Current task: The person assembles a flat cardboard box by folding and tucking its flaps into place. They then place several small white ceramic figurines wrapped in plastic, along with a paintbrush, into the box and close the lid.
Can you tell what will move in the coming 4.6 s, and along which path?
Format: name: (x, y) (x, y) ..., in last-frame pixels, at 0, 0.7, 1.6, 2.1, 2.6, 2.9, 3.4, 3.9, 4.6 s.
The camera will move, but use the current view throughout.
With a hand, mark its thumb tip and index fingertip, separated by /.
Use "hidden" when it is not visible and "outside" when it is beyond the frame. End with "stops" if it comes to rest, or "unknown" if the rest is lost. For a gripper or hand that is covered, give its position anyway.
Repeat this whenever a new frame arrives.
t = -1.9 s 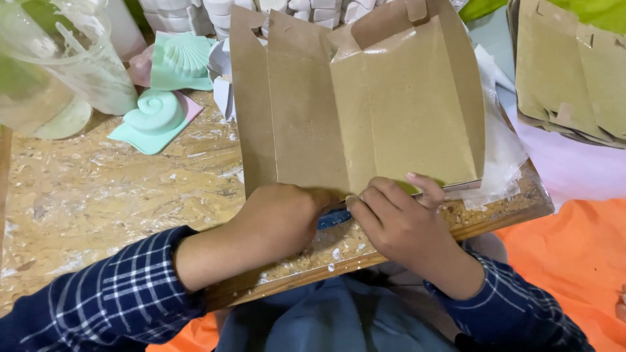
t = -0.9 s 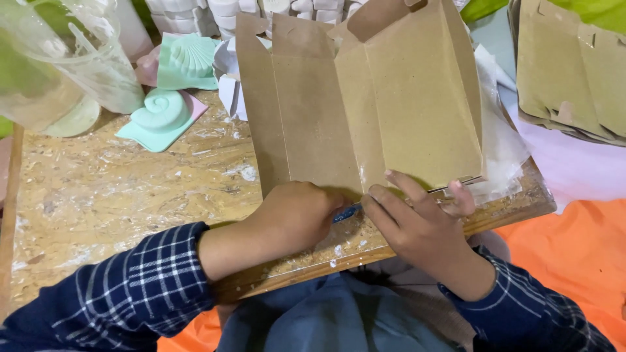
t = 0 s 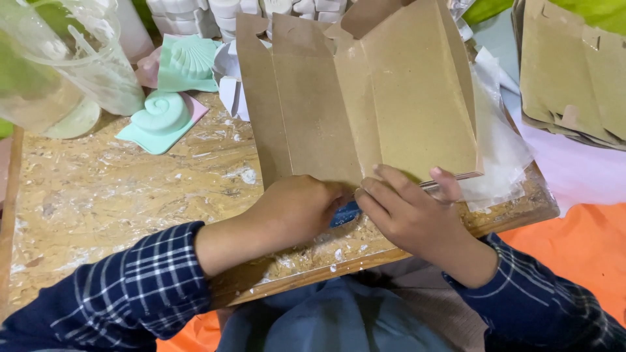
brown cardboard box: (357, 100) (379, 99) (386, 98) (385, 95) (429, 107) (398, 109) (355, 131) (357, 118) (365, 108)
left hand: (334, 205)/(342, 200) (287, 191)/(311, 180) (327, 186)/(341, 180) (338, 193)/(343, 191) (248, 106)/(218, 58) (276, 107)/(271, 83) (340, 217)/(382, 245) (347, 206)/(347, 185) (374, 200)/(385, 181)
right hand: (371, 191)/(361, 191) (374, 173)/(358, 161) (377, 182)/(361, 185) (362, 188)/(352, 184) (428, 213)/(423, 234) (467, 169)/(461, 189) (465, 81)/(446, 66) (398, 219)/(401, 213) (415, 197)/(419, 190)

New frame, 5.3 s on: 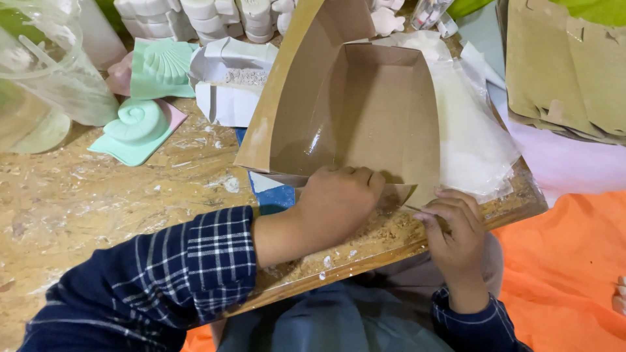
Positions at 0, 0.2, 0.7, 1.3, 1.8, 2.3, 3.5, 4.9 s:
brown cardboard box: (347, 112) (344, 111) (341, 108) (340, 107) (351, 105) (350, 108) (364, 106) (386, 103)
left hand: (361, 191)/(367, 187) (364, 200)/(374, 187) (368, 194)/(379, 188) (377, 193)/(388, 188) (380, 196)/(386, 186) (311, 194)/(317, 203) (370, 188)/(378, 177) (385, 197)/(404, 183)
right hand: (418, 208)/(425, 209) (411, 201)/(423, 202) (400, 202)/(411, 203) (409, 197)/(405, 200) (423, 197)/(409, 204) (387, 207)/(383, 197) (406, 192)/(400, 199) (410, 191)/(413, 184)

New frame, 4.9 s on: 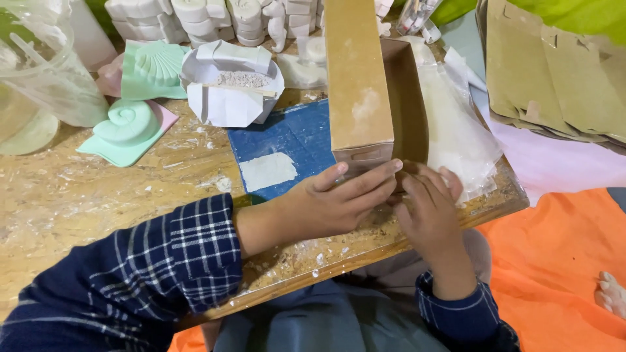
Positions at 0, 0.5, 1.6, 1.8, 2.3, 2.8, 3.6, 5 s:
brown cardboard box: (374, 103) (380, 99) (363, 164) (347, 169) (314, 128) (276, 157) (286, 168) (284, 162)
wrapped white starfish figurine: hidden hidden (421, 57) (421, 57) (421, 57) (421, 57) (393, 52) (392, 110)
empty clear plastic bag: hidden hidden (414, 244) (414, 244) (432, 242) (475, 180) (450, 195) (450, 195)
left hand: (374, 192)/(391, 179) (365, 183)/(381, 181) (250, 182)/(251, 163) (276, 200)/(244, 137) (241, 149)/(196, 102) (173, 154)/(128, 98) (218, 171)/(195, 121) (217, 163)/(193, 111)
right hand: (398, 188)/(401, 182) (404, 187)/(402, 192) (431, 164)/(447, 134) (404, 165)/(409, 140) (437, 195)/(437, 170) (430, 128)/(428, 99) (399, 66)/(399, 29) (418, 144)/(393, 71)

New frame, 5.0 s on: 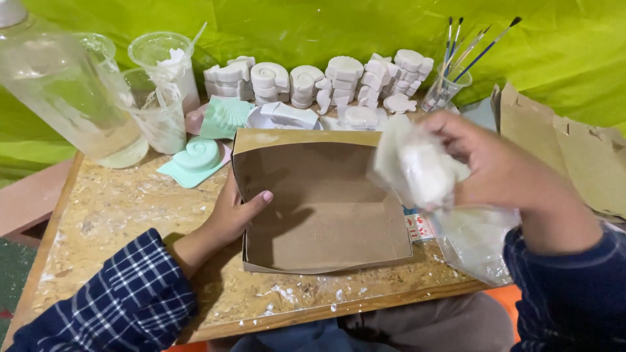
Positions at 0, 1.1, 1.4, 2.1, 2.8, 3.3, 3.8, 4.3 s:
brown cardboard box: (321, 200) (336, 197) (325, 198) (304, 172) (309, 175) (308, 175) (314, 172) (308, 174)
wrapped white starfish figurine: (416, 166) (285, 223) (275, 204) stops
wrapped white scallop shell figurine: (395, 126) (395, 126) (395, 126) (406, 127) (419, 128) (444, 144) (325, 195) (325, 187)
left hand: (269, 192)/(256, 151) (279, 197)/(262, 157) (268, 192)/(247, 158) (250, 176)/(225, 137) (248, 176)/(227, 139) (249, 175)/(234, 139) (252, 177)/(237, 141) (247, 176)/(239, 150)
right hand: (437, 198)/(418, 138) (306, 242)/(297, 198) (457, 94)/(464, 86) (398, 153)/(388, 111) (414, 142)/(420, 105) (467, 171)/(429, 110) (336, 212)/(324, 173) (431, 71)/(440, 46)

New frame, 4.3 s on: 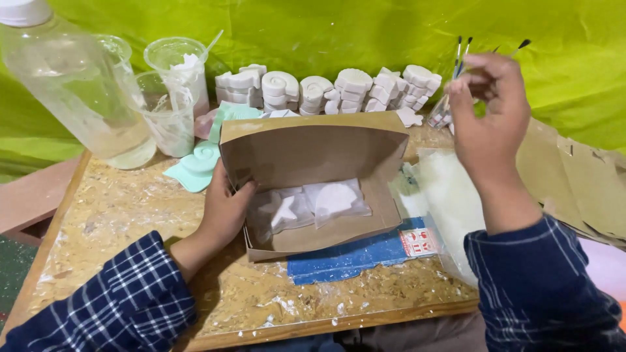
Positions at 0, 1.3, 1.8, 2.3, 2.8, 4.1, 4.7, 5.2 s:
brown cardboard box: (315, 183) (292, 188) (296, 186) (308, 186) (313, 181) (252, 192) (268, 193) (288, 192)
wrapped white spiral shell figurine: hidden hidden (388, 131) (476, 94) (277, 230) (283, 236) stops
left hand: (254, 183)/(247, 157) (234, 176)/(224, 157) (239, 175)/(229, 156) (244, 183)/(235, 158) (244, 179)/(238, 150) (173, 206)/(167, 190) (176, 212)/(190, 196) (211, 193)/(216, 195)
right hand: (442, 87)/(453, 64) (354, 140)/(362, 131) (369, 148)/(371, 128) (465, 106)/(467, 72) (282, 235)/(273, 214) (372, 150)/(369, 136) (362, 147)/(356, 135) (419, 108)/(415, 91)

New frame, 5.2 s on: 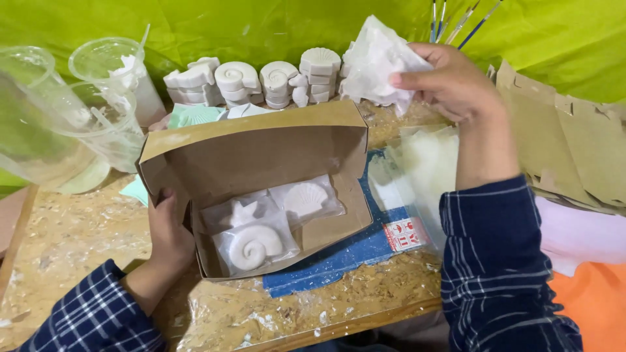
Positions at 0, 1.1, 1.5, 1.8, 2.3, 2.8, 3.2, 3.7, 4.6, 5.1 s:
brown cardboard box: (266, 191) (273, 188) (292, 226) (294, 232) (282, 190) (282, 188) (284, 189) (279, 187) stops
wrapped white dolphin figurine: (379, 66) (313, 223) (316, 223) (319, 223) stops
blue paintbrush: (476, 27) (476, 27) (476, 27) (476, 27) (476, 27) (472, 31) (448, 29) (252, 223) (288, 198) (288, 198)
left hand: (181, 203)/(188, 205) (194, 190)/(183, 155) (219, 254)/(220, 202) (220, 273)/(232, 218) (233, 212)/(210, 162) (224, 209)/(210, 163) (225, 204)/(207, 159) (199, 192)/(211, 161) stops
right hand: (391, 87)/(386, 67) (318, 216)/(316, 196) (429, 122)/(429, 99) (387, 245)/(364, 190) (382, 162)/(382, 119) (469, 31)/(478, 22) outside/(500, 4) (275, 212)/(268, 195) (432, 43)/(444, 74) (438, 39)/(460, 76)

